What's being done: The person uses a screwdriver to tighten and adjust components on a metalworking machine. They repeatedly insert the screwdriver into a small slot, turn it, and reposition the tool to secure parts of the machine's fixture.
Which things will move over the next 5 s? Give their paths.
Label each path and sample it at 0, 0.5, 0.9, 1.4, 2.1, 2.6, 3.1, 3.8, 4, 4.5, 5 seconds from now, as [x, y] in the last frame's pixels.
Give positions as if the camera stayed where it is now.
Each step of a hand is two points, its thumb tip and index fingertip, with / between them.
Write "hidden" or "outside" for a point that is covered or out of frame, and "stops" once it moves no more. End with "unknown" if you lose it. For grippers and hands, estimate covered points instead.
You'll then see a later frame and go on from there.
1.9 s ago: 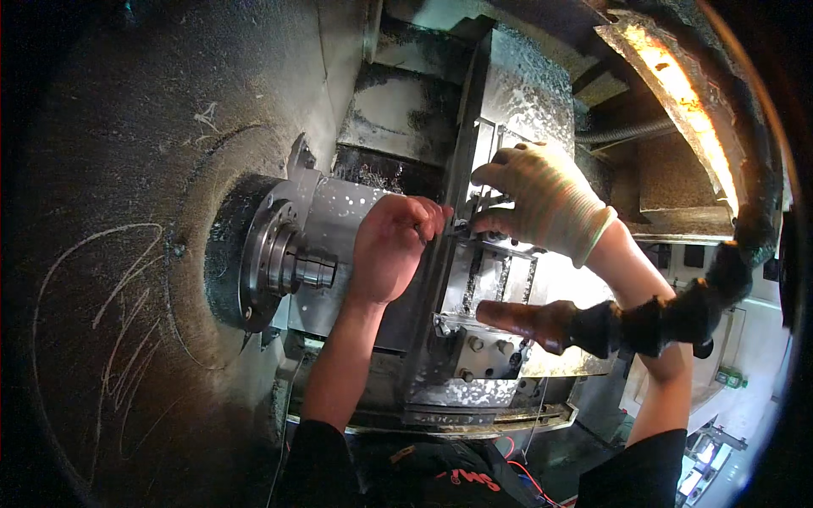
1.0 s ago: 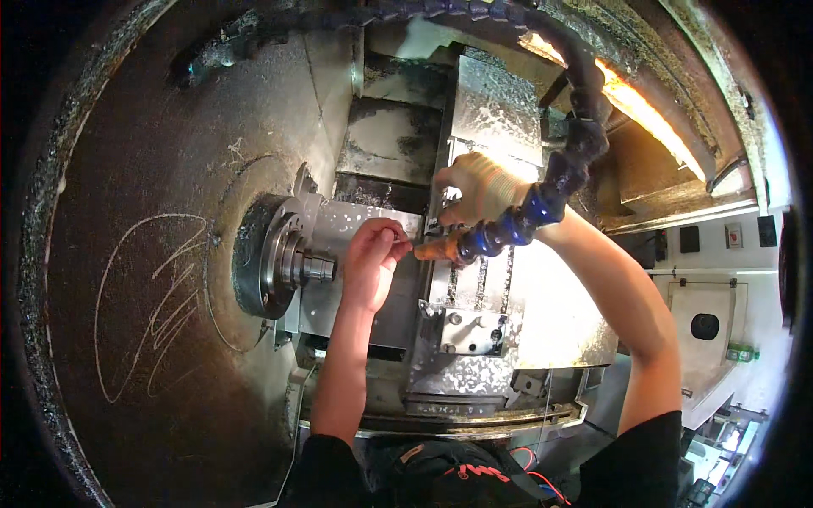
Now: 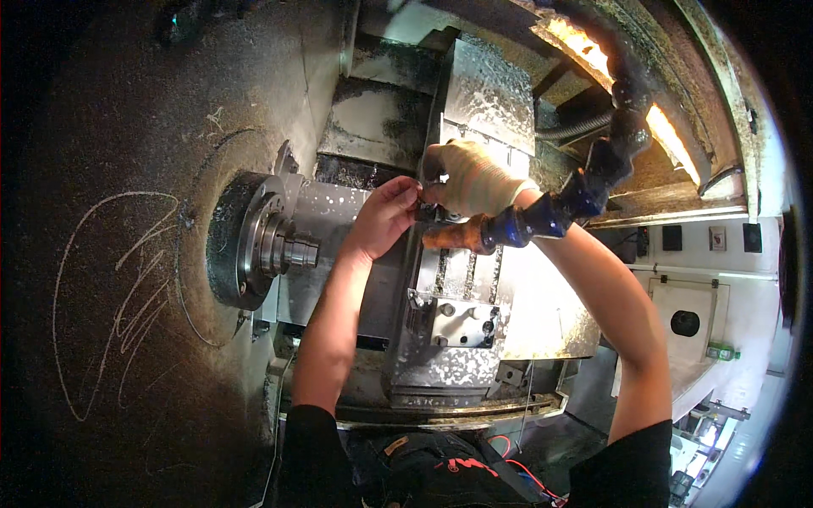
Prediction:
long steel hex key: [422, 171] [422, 167] [420, 170] [412, 140] hidden hidden [427, 285] [435, 259] stops
right hand: [431, 193]/[431, 172] [429, 189]/[430, 164] [425, 188]/[433, 163] [411, 178]/[417, 166] [389, 216]/[378, 199] [404, 245]/[382, 232] [444, 268]/[415, 266] [461, 283]/[435, 274] stops

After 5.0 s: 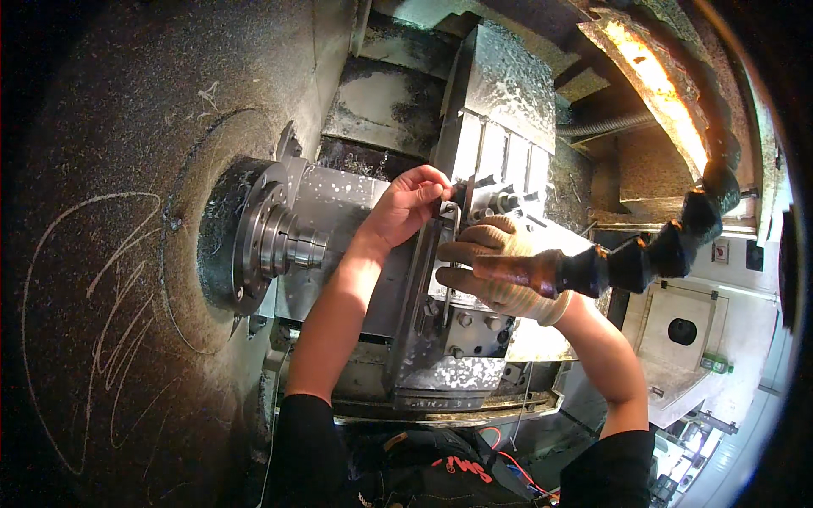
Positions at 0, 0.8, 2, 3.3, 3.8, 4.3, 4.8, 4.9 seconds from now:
long steel hex key: [452, 260] [449, 267] [448, 268] [449, 269] [403, 256] [424, 144] [443, 143] [454, 139]
right hand: [474, 292]/[451, 274] [446, 265]/[443, 253] [464, 265]/[446, 249] [464, 273]/[441, 254] [435, 247]/[430, 232] [431, 179]/[437, 155] [458, 171]/[442, 150] [465, 175]/[449, 149]

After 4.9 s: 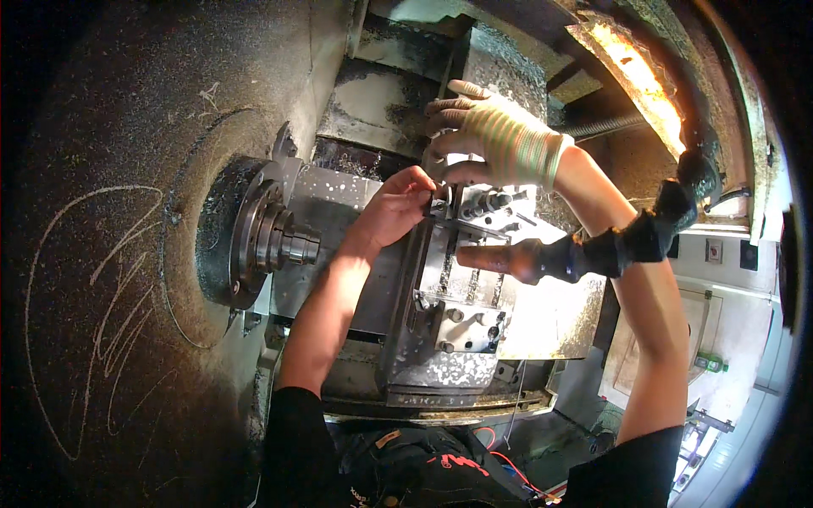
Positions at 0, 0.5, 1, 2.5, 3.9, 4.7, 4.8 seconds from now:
long steel hex key: [443, 140] [462, 160] [469, 174] [441, 152] [414, 152] [363, 190] [374, 188]
right hand: [454, 175]/[439, 150] [470, 171]/[469, 160] [487, 170]/[475, 163] [453, 164]/[437, 152] [414, 170]/[398, 126] [399, 199]/[380, 183] [406, 200]/[385, 184]

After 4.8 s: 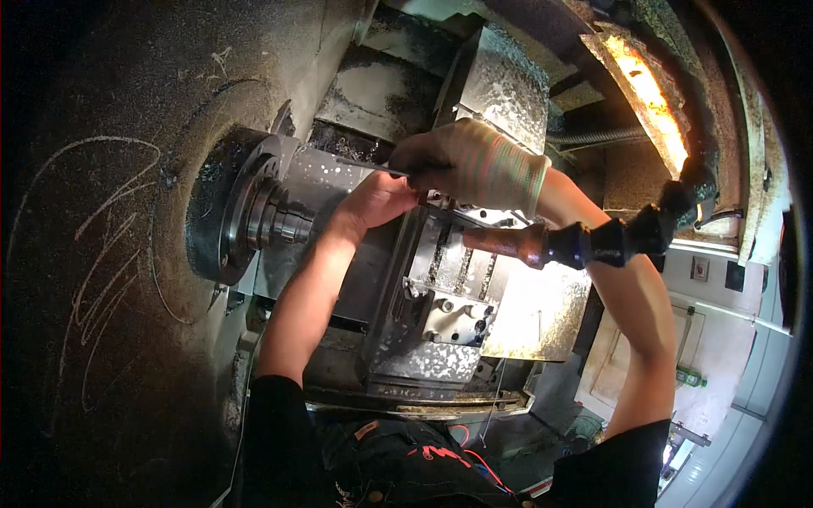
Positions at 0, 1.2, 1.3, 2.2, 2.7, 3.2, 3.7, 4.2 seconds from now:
long steel hex key: [382, 169] [414, 253] [420, 251] [412, 244] [407, 247] stops
left hand: [425, 189]/[435, 169] [433, 175]/[436, 171] [435, 175]/[439, 170] [431, 172]/[437, 168] [429, 173]/[435, 168] [430, 171]/[436, 171] [428, 173]/[437, 173] [410, 222]/[401, 195]
right hand: [413, 184]/[394, 166] [477, 197]/[448, 173] [484, 200]/[453, 170] [484, 212]/[461, 184] [492, 207]/[462, 177] [475, 180]/[442, 154] [492, 229]/[472, 201] [470, 222]/[475, 208]

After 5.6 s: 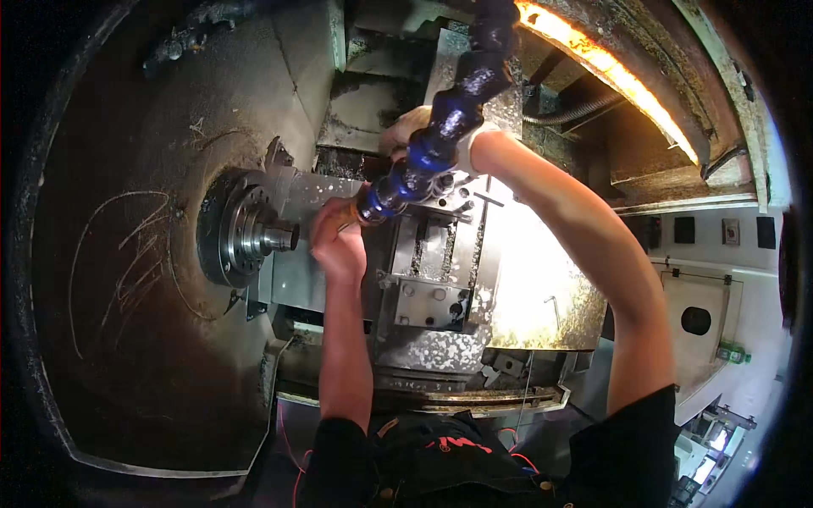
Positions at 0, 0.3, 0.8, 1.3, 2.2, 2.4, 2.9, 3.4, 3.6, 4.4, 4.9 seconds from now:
long steel hex key: [349, 225] [350, 218] [352, 209] [345, 209] [346, 201] [348, 198] [348, 205] [348, 213] [368, 177] [372, 151] [373, 158]
left hand: [336, 215]/[354, 200] [336, 215]/[337, 202] [321, 217]/[343, 207] [313, 208]/[330, 204] [311, 186]/[319, 196] [314, 182]/[322, 190] [319, 192]/[335, 171] [341, 202]/[352, 174] [360, 193]/[373, 181] [381, 177]/[396, 185] [387, 174]/[400, 179]
right hand: [397, 158]/[391, 147] [392, 170]/[393, 164] [386, 181]/[383, 173] [381, 190]/[384, 177] [386, 187]/[386, 176] [384, 190]/[387, 180] [401, 160]/[389, 155] [388, 202]/[384, 187] [401, 183]/[395, 166] [428, 164]/[425, 155] [428, 170]/[427, 150]

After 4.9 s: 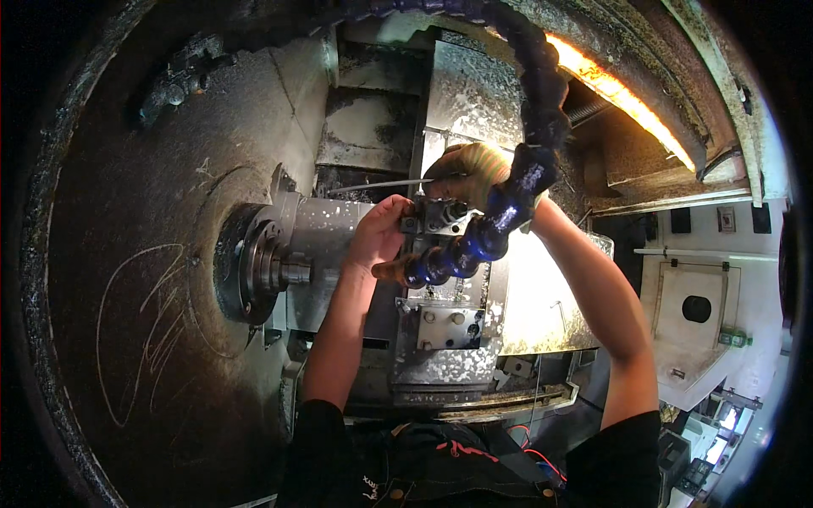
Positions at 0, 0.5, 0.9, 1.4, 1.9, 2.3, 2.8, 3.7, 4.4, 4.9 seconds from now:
long steel hex key: [382, 185] [382, 182] [394, 169] [382, 166] [380, 169] [376, 184] [362, 200] [364, 184] [362, 194] [357, 198]
left hand: [395, 199]/[408, 203] [398, 201]/[404, 205] [396, 217]/[403, 212] [396, 216]/[402, 213] [397, 218]/[402, 210] [398, 217]/[404, 209] [395, 221]/[397, 205] [351, 163]/[374, 150] [305, 173]/[330, 177] [300, 182]/[326, 185]
right hand: [437, 195]/[435, 174] [441, 197]/[438, 165] [443, 169]/[440, 167] [432, 179]/[431, 170] [427, 184]/[425, 179] [421, 191]/[421, 179] [404, 206]/[408, 191] [394, 230]/[422, 196] [398, 215]/[412, 196] [414, 217]/[402, 207]

